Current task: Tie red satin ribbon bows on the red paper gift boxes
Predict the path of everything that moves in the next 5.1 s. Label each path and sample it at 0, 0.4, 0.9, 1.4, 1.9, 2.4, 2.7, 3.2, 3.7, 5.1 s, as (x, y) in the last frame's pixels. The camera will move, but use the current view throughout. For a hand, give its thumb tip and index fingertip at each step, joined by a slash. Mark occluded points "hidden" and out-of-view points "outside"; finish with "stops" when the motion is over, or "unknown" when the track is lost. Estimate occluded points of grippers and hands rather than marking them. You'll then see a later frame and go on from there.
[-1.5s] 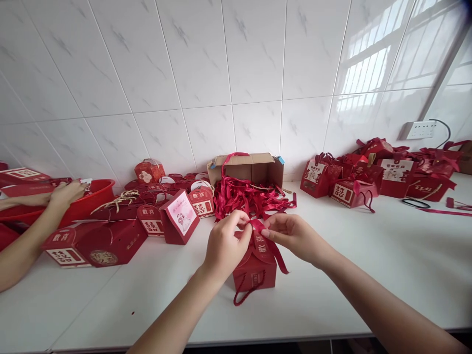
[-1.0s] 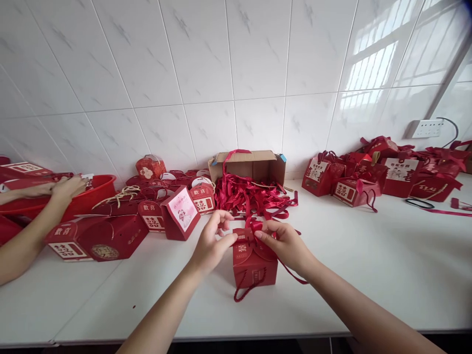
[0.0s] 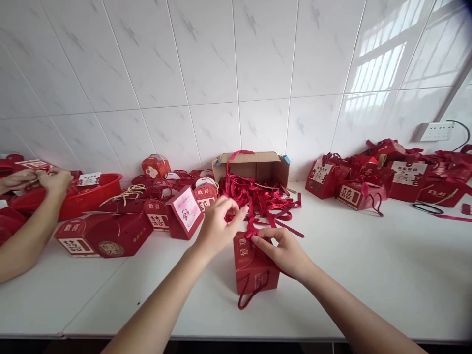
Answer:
red gift box with cord handles: (256, 265) (258, 268) (259, 270) (260, 268) (257, 274) (260, 279) (262, 281) (264, 280) (265, 276) (263, 284)
red satin ribbon: (251, 231) (254, 230) (253, 237) (253, 234) (259, 246) (259, 248) (262, 253) (260, 251) (265, 245) (264, 257)
left hand: (250, 212)/(247, 214) (248, 235)/(248, 237) (248, 243)/(247, 247) (251, 235)/(245, 230) (250, 245)/(251, 247) (251, 244)/(256, 248) (253, 245)/(259, 250) (253, 244)/(257, 248) (249, 238)/(252, 242) (260, 253)/(255, 256)
right hand: (254, 236)/(259, 253) (257, 235)/(260, 234) (259, 244)/(252, 241) (254, 240)/(254, 252) (263, 247)/(256, 255) (271, 250)/(260, 246) (273, 262)/(270, 245) (267, 241)/(266, 241) (273, 253)/(252, 262) (271, 255)/(250, 268)

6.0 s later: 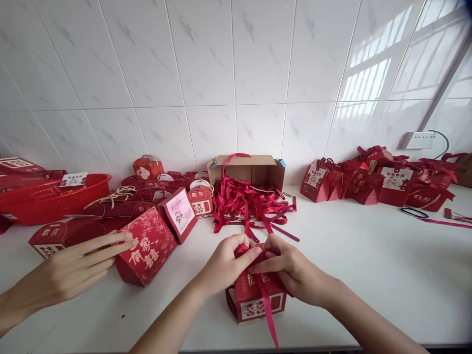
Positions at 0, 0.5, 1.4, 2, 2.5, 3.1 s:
red satin ribbon: (255, 258) (260, 258) (262, 260) (263, 256) (265, 263) (263, 262)
left hand: (262, 247)/(258, 257) (261, 253)/(251, 259) (263, 254)/(252, 262) (263, 254)/(250, 259) (265, 261)/(255, 259) (267, 258)/(258, 265)
right hand: (269, 263)/(249, 276) (270, 245)/(276, 247) (268, 245)/(280, 257) (264, 232)/(274, 243) (268, 229)/(278, 243) (269, 236)/(279, 254)

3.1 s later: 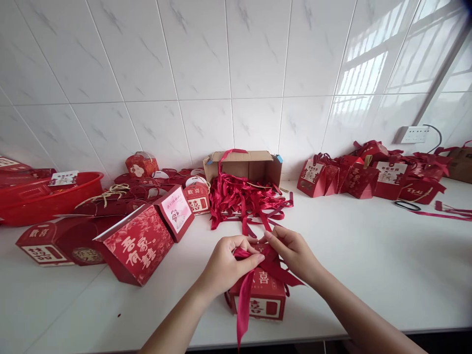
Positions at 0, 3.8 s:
red gift box with cord handles: (257, 292) outside
red satin ribbon: (260, 259) outside
left hand: (264, 254)/(254, 261) (174, 195)/(172, 191)
right hand: (266, 232)/(276, 249) (373, 319)/(371, 323)

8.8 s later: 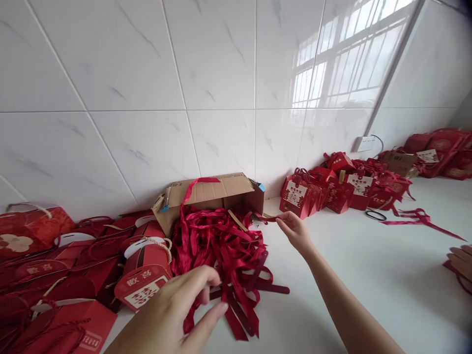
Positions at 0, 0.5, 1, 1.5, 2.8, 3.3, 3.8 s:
dark red satin ribbon: (267, 219) (261, 285) (262, 298) (262, 291) (267, 286) (331, 274) (357, 306)
right hand: (278, 221)/(279, 224) (267, 255)/(266, 260) (261, 284)/(260, 291) (258, 282)/(257, 283) (265, 285)/(263, 273) (321, 251)/(327, 250) (357, 277)/(365, 284)

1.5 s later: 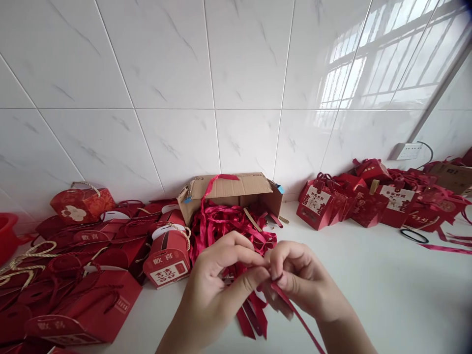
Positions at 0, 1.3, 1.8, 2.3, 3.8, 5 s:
red gift box with pink panel: hidden hidden hidden hidden (263, 269) (301, 251)
dark red satin ribbon: (280, 291) (286, 287) (360, 289) (393, 330) (255, 271) (268, 272)
left hand: (268, 272)/(269, 276) (265, 284)/(265, 275) unknown
right hand: (277, 281)/(274, 282) (286, 286)/(283, 274) (350, 263)/(358, 262) (395, 298)/(406, 308) (267, 249)/(265, 255) (303, 229)/(320, 227)

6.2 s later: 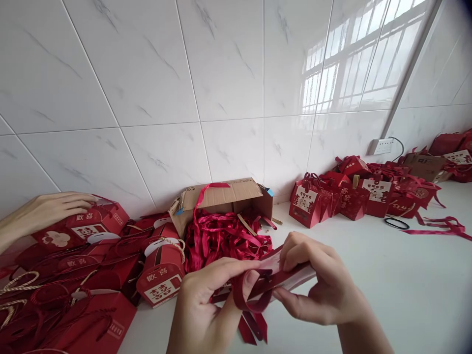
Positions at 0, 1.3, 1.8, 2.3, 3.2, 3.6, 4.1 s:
red gift box with pink panel: (271, 278) (272, 284) (274, 273) (280, 270) (276, 283) stops
dark red satin ribbon: (249, 293) (270, 317) (271, 305) (271, 304) (276, 321) (281, 325) (279, 319)
left hand: (259, 278)/(264, 265) (268, 308)/(277, 289) unknown
right hand: (276, 294)/(290, 279) (286, 312)/(297, 314) (279, 297)/(288, 304) (277, 296)/(286, 301) (293, 317)/(301, 327) (292, 325)/(302, 330) (293, 315)/(305, 327)

